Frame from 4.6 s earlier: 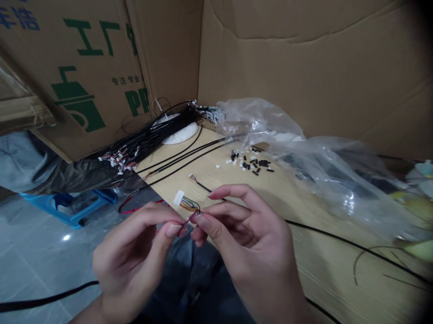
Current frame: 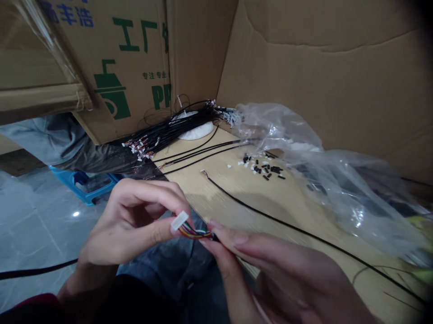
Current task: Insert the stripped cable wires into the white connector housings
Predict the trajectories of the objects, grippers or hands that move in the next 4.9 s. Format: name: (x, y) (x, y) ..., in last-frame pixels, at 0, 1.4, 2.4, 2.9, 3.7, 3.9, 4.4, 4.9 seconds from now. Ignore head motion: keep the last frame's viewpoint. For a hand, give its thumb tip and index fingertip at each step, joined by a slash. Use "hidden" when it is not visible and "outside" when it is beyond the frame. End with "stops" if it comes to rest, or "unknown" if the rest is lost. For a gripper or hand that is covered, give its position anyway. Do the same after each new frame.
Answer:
black cable with colored wires and white connector: (203, 235) (213, 219) (212, 220) (202, 209) (205, 213) (203, 205) (203, 198) (207, 189)
left hand: (187, 223)/(193, 229) (196, 203)/(198, 199) (203, 218)/(197, 210) (200, 209)/(197, 207) (200, 204)/(203, 211) (199, 196)/(200, 202) (196, 196)/(198, 200) (205, 191)/(207, 189)
right hand: (213, 251)/(217, 231) (226, 220)/(223, 219) (188, 222)/(182, 211) (209, 215)/(206, 218) (200, 220)/(212, 222) (199, 217)/(208, 213) (199, 202)/(200, 201) (209, 191)/(207, 190)

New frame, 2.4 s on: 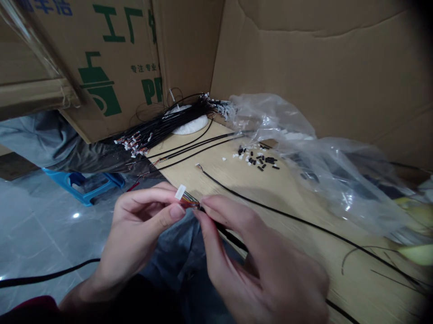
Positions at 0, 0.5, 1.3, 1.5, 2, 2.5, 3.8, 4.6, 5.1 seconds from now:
black cable with colored wires and white connector: (199, 207) (191, 198) (194, 203) (193, 195) (196, 190) (201, 181) (201, 179) (201, 178) (204, 179)
left hand: (190, 206)/(184, 199) (188, 198)/(185, 197) (189, 194)/(193, 201) (189, 187)/(191, 193) (189, 188)/(192, 193) (199, 183)/(201, 181) (195, 178)/(199, 179) stops
right hand: (174, 210)/(168, 200) (197, 204)/(194, 206) (189, 209)/(201, 211) (190, 207)/(198, 203) (192, 194)/(193, 192) (203, 183)/(201, 183) (202, 179)/(202, 180) (204, 180)/(201, 179) (198, 180)/(194, 184)

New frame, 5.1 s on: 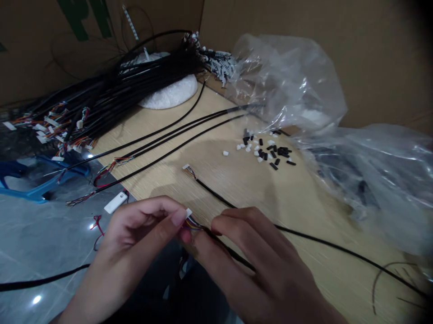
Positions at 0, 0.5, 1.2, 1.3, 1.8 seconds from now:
black cable with colored wires and white connector: (202, 228) (195, 229) (202, 239) (201, 244) (194, 244)
left hand: (183, 216)/(192, 220) (192, 214)/(197, 231) (186, 218)/(186, 245) (189, 220)/(187, 250) (179, 222)/(178, 248)
right hand: (191, 234)/(180, 242) (203, 235)/(197, 252) unknown

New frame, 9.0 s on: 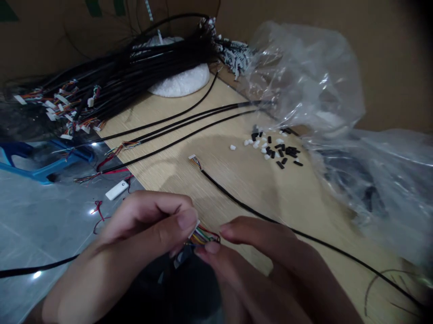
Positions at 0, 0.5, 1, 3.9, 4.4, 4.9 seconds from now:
black cable with colored wires and white connector: hidden (206, 241) (202, 221) (237, 277) (235, 274) (219, 249)

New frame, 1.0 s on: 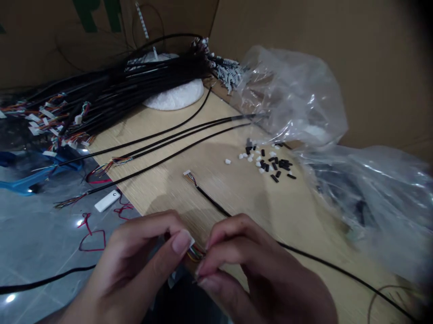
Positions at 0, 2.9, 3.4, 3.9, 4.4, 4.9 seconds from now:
black cable with colored wires and white connector: (196, 255) outside outside (215, 292) (188, 249) (198, 212)
left hand: (190, 228)/(181, 268) (204, 300)/outside (225, 323)/outside (193, 269)/(174, 302) (176, 226)/(175, 230) (185, 201)/(190, 186)

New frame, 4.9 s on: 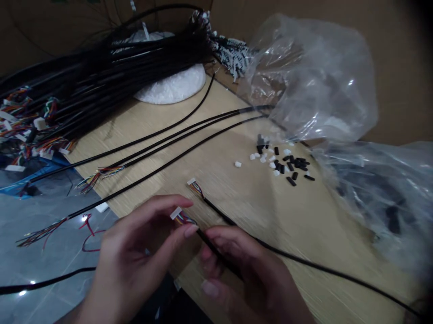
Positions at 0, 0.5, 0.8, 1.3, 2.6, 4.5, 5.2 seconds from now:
black cable with colored wires and white connector: (206, 239) (205, 239) (207, 242) (268, 303) (250, 249) hidden outside
left hand: (190, 224)/(196, 207) (192, 223)/(189, 196) (192, 223)/(189, 198) (157, 183)/(158, 168) (190, 180)/(204, 162) unknown
right hand: (203, 275)/(206, 237) (209, 249)/(211, 240) (222, 228)/(216, 246) (289, 289)/(274, 255) outside/(343, 305) unknown

